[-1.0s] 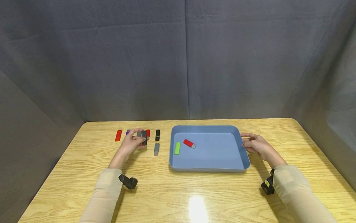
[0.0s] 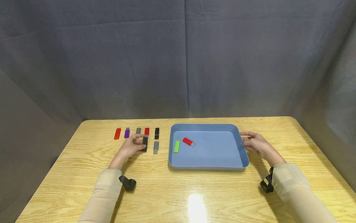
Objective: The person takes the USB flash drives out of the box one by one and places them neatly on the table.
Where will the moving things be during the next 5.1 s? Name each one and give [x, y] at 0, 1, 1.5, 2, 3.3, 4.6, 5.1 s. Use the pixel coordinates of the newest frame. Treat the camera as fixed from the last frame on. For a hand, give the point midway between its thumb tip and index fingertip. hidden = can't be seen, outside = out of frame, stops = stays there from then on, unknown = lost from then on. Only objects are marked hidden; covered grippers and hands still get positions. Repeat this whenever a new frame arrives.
left hand: [148, 139] [148, 142] [148, 142] [148, 141] [175, 130] [189, 135] [191, 137]

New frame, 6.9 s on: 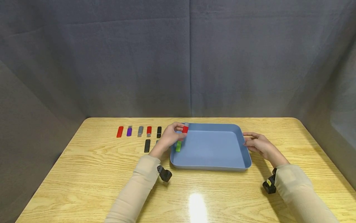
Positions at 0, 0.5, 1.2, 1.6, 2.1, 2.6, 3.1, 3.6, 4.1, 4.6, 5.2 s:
red USB flash drive with silver plug: [185, 129] [174, 128] [160, 129] [148, 131] [137, 136] [135, 141] [136, 142] stops
left hand: [186, 130] [176, 125] [162, 124] [151, 127] [141, 131] [139, 135] [139, 137] stops

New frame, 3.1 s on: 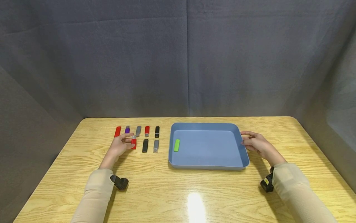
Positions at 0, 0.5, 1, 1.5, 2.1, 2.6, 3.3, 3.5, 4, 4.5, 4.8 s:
left hand: [138, 137] [138, 138] [139, 138] [139, 139] [139, 140] [138, 140] [138, 139] [138, 138] [147, 131] [162, 128] [172, 129]

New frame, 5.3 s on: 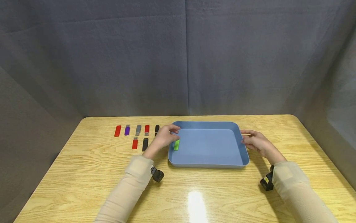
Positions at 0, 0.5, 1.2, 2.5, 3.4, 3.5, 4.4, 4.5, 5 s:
lime green USB flash drive: [176, 144] [176, 144] hidden [186, 145] [181, 139] [180, 138] [162, 133] [159, 134] [144, 135]
left hand: [181, 132] [184, 133] [186, 136] [188, 142] [184, 134] [183, 133] [165, 128] [163, 128] [150, 129]

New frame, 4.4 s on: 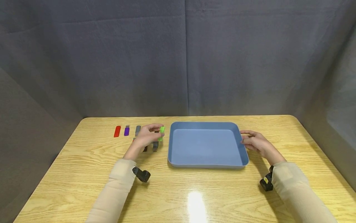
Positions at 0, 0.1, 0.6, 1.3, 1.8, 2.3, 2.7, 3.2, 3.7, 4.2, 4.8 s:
lime green USB flash drive: [161, 134] [159, 134] [144, 135] [131, 136] [125, 139] [124, 142] stops
left hand: [165, 128] [163, 129] [149, 130] [136, 131] [130, 133] [129, 137] [130, 138] stops

